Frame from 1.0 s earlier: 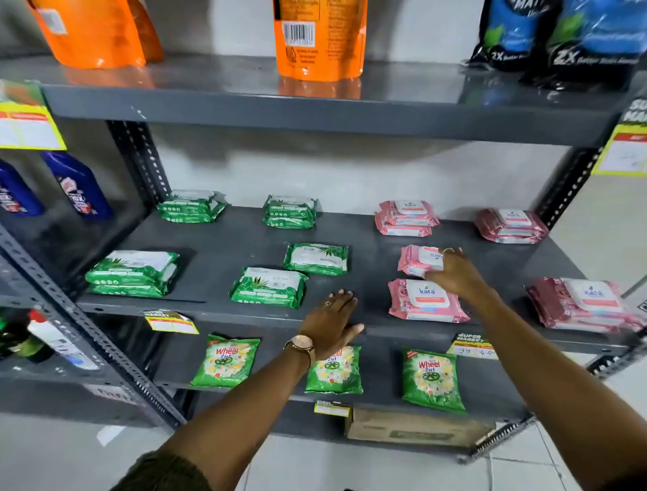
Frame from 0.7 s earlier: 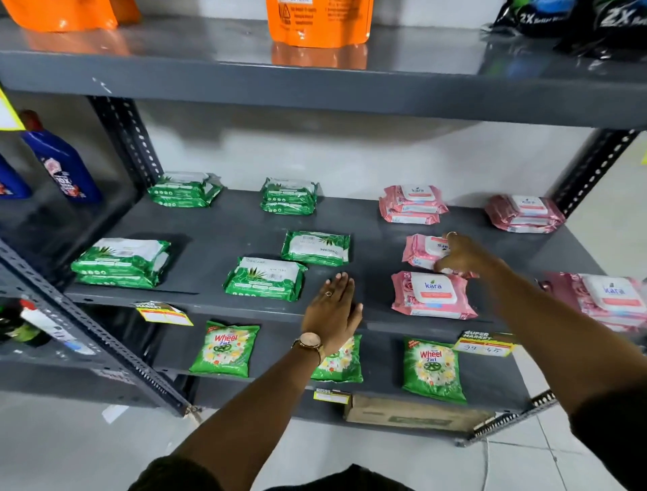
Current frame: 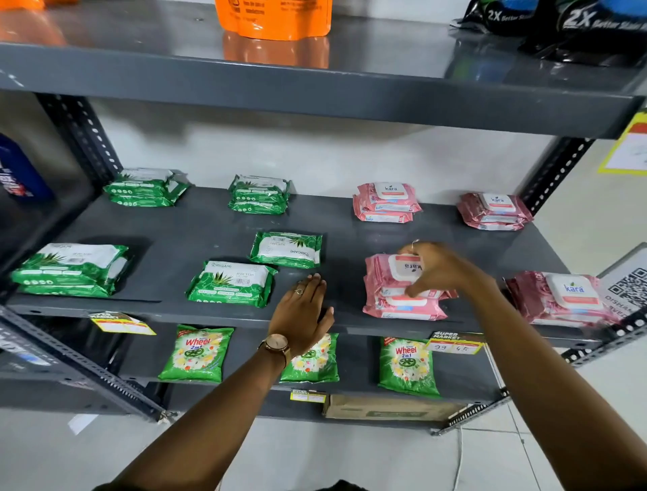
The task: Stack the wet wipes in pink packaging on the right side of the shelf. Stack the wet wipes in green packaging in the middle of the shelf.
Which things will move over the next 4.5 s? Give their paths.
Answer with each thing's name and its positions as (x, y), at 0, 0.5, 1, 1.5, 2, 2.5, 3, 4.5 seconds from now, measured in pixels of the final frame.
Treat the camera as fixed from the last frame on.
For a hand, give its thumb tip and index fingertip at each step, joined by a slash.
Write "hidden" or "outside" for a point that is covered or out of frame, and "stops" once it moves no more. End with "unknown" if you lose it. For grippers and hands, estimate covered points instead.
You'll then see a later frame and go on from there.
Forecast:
green wet wipes pack: (287, 249) (287, 249) (287, 249) (287, 249) (287, 249) (281, 248) (255, 240) (225, 267)
left hand: (331, 308)/(322, 283) (331, 308)/(322, 282) (332, 308)/(322, 283) (331, 308)/(322, 284) (324, 311)/(320, 283) (174, 275)/(175, 262) (179, 274)/(179, 254) (179, 274)/(180, 254)
right hand: (407, 297)/(401, 261) (388, 269)/(424, 261) (424, 284)/(388, 251) (397, 297)/(396, 254) (375, 284)/(383, 242) (291, 268)/(294, 227) (259, 258)/(269, 222) (219, 290)/(227, 250)

